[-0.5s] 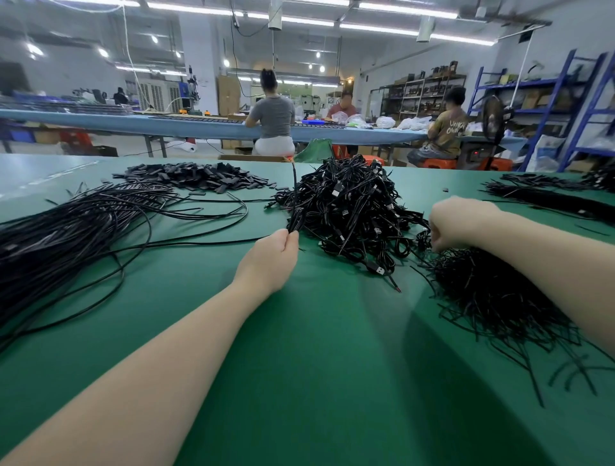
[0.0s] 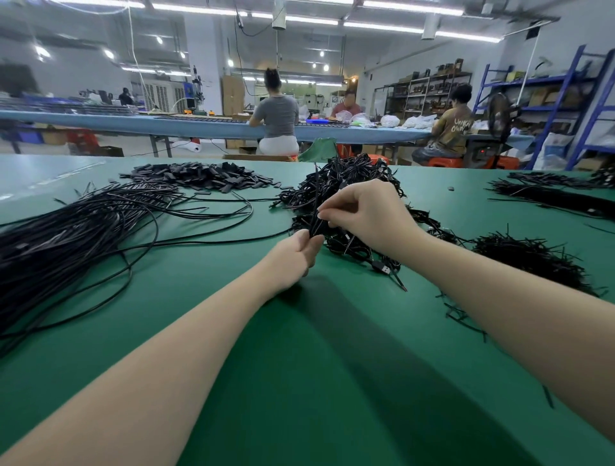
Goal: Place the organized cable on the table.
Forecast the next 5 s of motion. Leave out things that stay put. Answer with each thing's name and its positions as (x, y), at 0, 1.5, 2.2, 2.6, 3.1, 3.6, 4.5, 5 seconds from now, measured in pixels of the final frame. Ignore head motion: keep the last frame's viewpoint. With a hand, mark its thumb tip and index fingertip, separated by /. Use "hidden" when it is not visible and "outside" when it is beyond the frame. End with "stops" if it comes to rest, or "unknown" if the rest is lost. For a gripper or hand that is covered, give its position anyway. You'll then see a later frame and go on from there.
coiled black USB cable: (315, 223) (309, 230) (311, 223) (315, 226) (289, 235) (307, 232) (305, 230) (306, 225)
black twist tie: (318, 213) (311, 240) (313, 231) (317, 234) (299, 231) (316, 225) (316, 221) (313, 227)
left hand: (321, 236)/(306, 248) (306, 227)/(305, 228) (308, 224)/(311, 231) (311, 227)/(309, 243) (299, 235)/(288, 253) (298, 228)/(318, 222) (301, 220)/(318, 213) (311, 223)/(308, 222)
right hand: (320, 212)/(317, 210) (314, 238)/(325, 236) (315, 233)/(313, 240) (320, 234)/(320, 241) (305, 245)/(308, 248) (321, 228)/(318, 231) stops

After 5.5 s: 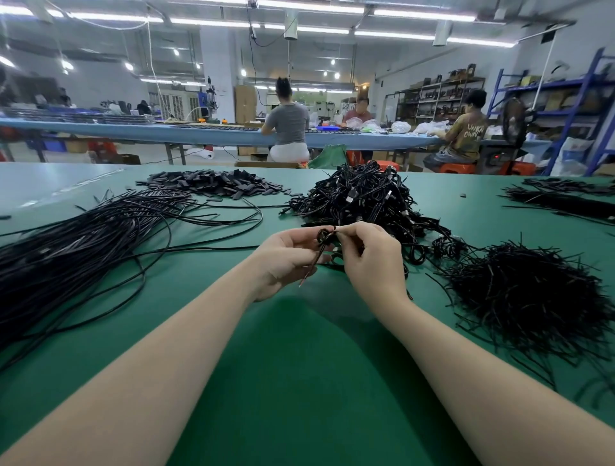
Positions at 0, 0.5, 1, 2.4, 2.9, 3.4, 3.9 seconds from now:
coiled black USB cable: (325, 240) (315, 246) (317, 246) (312, 257) (312, 258) (315, 252) (282, 222)
black twist tie: (334, 232) (320, 236) (324, 228) (320, 247) (317, 244) hidden hidden
left hand: (323, 256)/(335, 233) (316, 234)/(308, 226) (324, 248)/(328, 225) (323, 246)/(322, 253) (320, 233)/(322, 249) (318, 242)/(324, 238) (293, 258)/(293, 267)
right hand: (344, 233)/(337, 232) (335, 238)/(325, 234) (336, 235)/(328, 227) (331, 247)/(330, 244) (321, 243)/(318, 239) (317, 241)/(322, 230) (311, 222)/(284, 195)

